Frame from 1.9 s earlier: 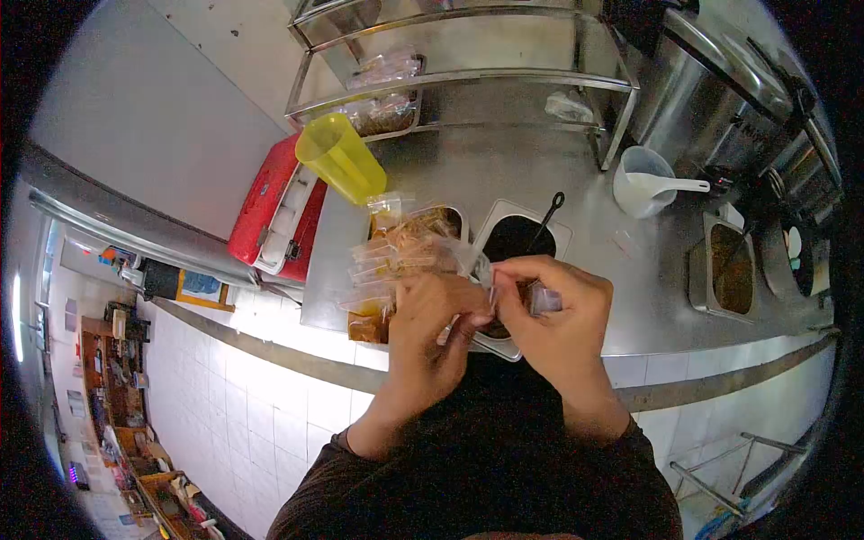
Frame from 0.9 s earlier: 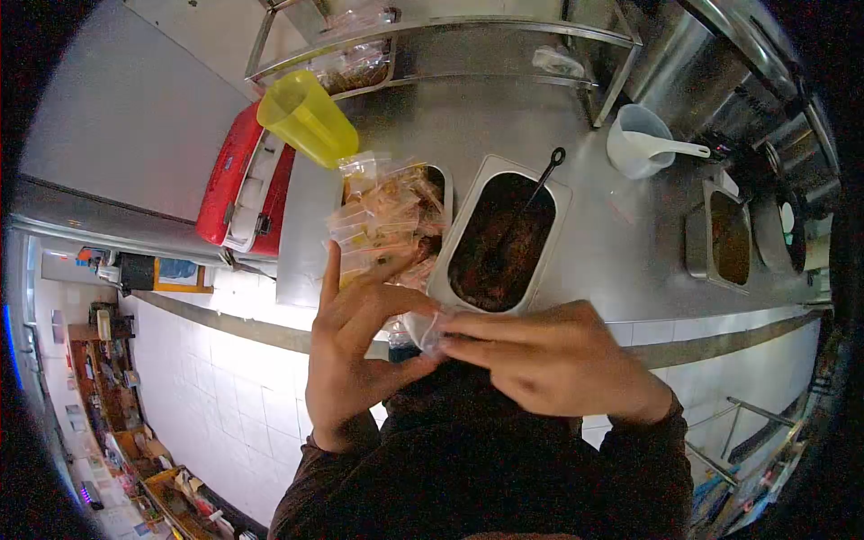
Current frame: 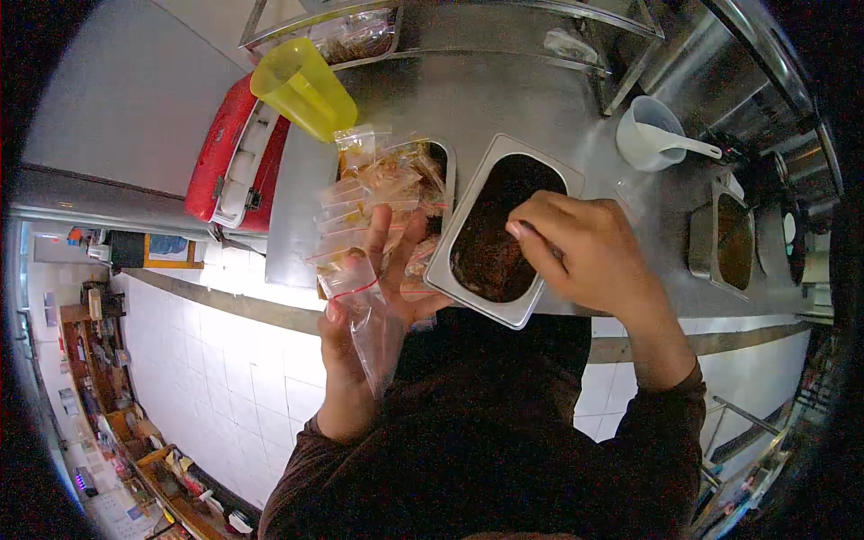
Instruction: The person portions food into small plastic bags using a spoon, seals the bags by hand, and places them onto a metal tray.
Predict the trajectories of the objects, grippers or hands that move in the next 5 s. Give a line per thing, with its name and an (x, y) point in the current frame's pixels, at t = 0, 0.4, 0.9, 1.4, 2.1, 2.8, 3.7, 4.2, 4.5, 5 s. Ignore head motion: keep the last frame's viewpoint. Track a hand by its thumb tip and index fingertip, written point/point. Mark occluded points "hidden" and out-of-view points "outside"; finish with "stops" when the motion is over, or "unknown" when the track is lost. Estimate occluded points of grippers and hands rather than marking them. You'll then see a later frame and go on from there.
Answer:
small clear zip bag: (367, 321) (374, 320) (367, 310) (363, 306) (365, 319) (366, 310) (410, 271) (460, 217) (462, 222) (462, 209)
long black serving spoon: (513, 238) (517, 245) (524, 253) (540, 248) (539, 259) (532, 260) (606, 201) (665, 122) (647, 141) (649, 239)
bunch of empty clear plastic bags: hidden hidden (585, 270) (598, 286) (608, 274) (589, 305) (677, 280) (754, 243) (757, 249) (769, 364)
left hand: (315, 307)/(368, 232) (335, 308)/(373, 246) (302, 287)/(353, 239) (311, 288)/(350, 241) (307, 298)/(356, 246) (310, 287)/(360, 237) (443, 288)/(391, 221) (489, 241)/(407, 150) (504, 243)/(419, 141) (501, 240)/(419, 134)
right hand: (520, 234)/(525, 225) (531, 237)/(526, 239) (536, 245)/(531, 249) (587, 213)/(565, 237) (563, 275)/(559, 265) (561, 236)/(542, 256) (718, 196)/(689, 194) (815, 139)/(780, 120) unknown

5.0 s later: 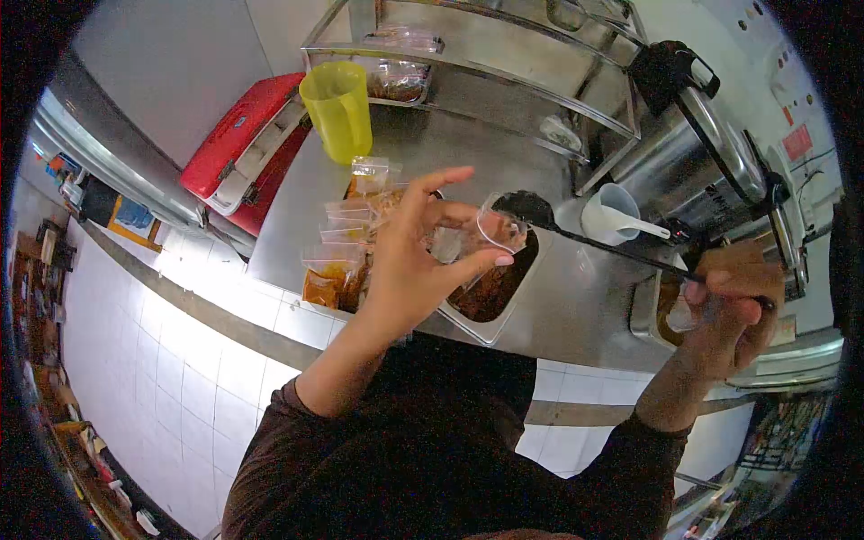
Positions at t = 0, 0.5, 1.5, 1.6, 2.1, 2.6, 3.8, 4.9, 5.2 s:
small clear zip bag: (483, 232) (487, 234) (493, 235) (491, 235) (491, 234) (488, 234) (500, 248) (517, 286) (507, 284)
long black serving spoon: (607, 248) (606, 269) (629, 269) (627, 272) (618, 285) (612, 259) (564, 240) stops
bunch of empty clear plastic bags: (684, 310) (676, 324) (682, 333) (678, 335) (670, 339) (655, 330) (568, 290) (590, 322) (576, 322)
left hand: (506, 259)/(467, 175) (507, 261)/(470, 178) (509, 262)/(472, 176) (509, 262)/(469, 175) (507, 262)/(469, 178) (505, 256)/(466, 175) (519, 263)/(476, 177) (488, 278)/(417, 193) (488, 272)/(391, 174)
right hand: (747, 323)/(714, 280) (716, 378)/(696, 314) (719, 322)/(715, 313) (731, 342)/(729, 332) (704, 347)/(704, 331) (720, 293)/(693, 285) (527, 257)/(549, 238) (563, 274)/(563, 258) (540, 278)/(540, 266)

